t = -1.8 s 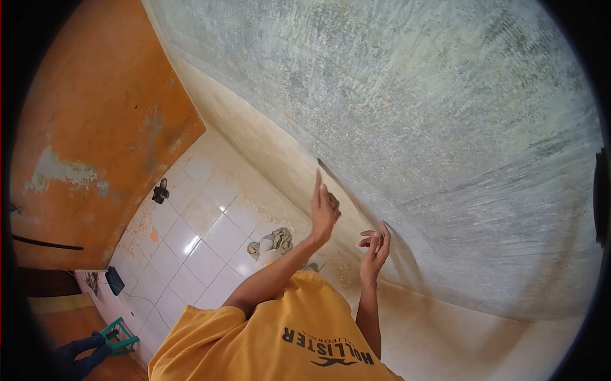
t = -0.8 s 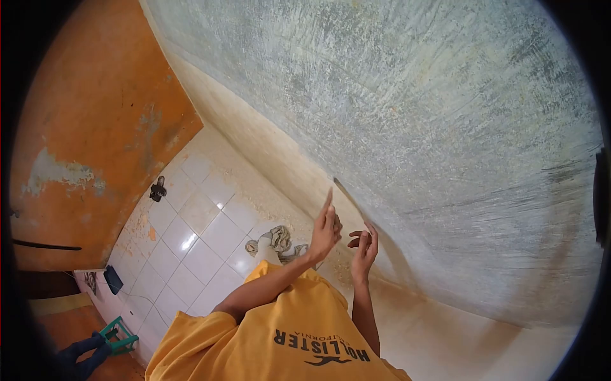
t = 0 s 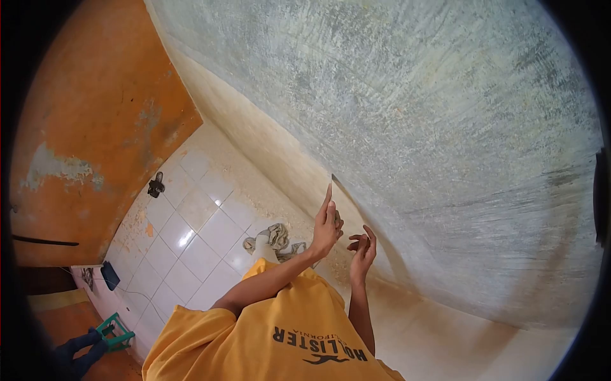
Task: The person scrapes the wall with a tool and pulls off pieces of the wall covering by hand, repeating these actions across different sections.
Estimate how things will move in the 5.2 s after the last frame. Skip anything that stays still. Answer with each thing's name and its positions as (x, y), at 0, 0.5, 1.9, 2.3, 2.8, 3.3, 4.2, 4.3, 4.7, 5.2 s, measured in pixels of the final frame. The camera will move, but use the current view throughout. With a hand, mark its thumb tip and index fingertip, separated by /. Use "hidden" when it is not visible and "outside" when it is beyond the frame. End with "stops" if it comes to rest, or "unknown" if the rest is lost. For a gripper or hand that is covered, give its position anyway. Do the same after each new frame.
metal scraper with pale green handle: (330, 192) (309, 174) (307, 226) (284, 222) (311, 182) (313, 182) (301, 168) (300, 169) (306, 177) (307, 179)
left hand: (333, 202)/(330, 188) (314, 180)/(313, 169) (249, 225)/(252, 207) (209, 190)/(219, 182) (232, 144)/(245, 136) (245, 127)/(255, 108) (276, 142)/(279, 107) (276, 144)/(278, 109) (277, 145)/(278, 110) (281, 145)/(280, 110)
right hand: (364, 235)/(363, 227) (362, 233)/(360, 225) (308, 228)/(304, 222) (282, 222)/(293, 215) (307, 175)/(316, 176) (309, 175)/(316, 177) (299, 168)/(300, 166) (297, 168)/(298, 167) (306, 176)/(304, 176) (308, 178)/(306, 177)

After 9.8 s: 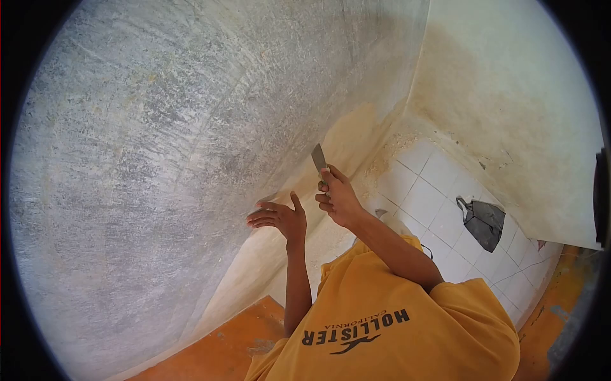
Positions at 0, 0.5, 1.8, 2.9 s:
metal scraper with pale green handle: (322, 170) (323, 169) (323, 173) (319, 182)
right hand: (321, 169)/(320, 174) (322, 170)/(316, 168) (322, 172)/(322, 175) (316, 181)/(313, 182)

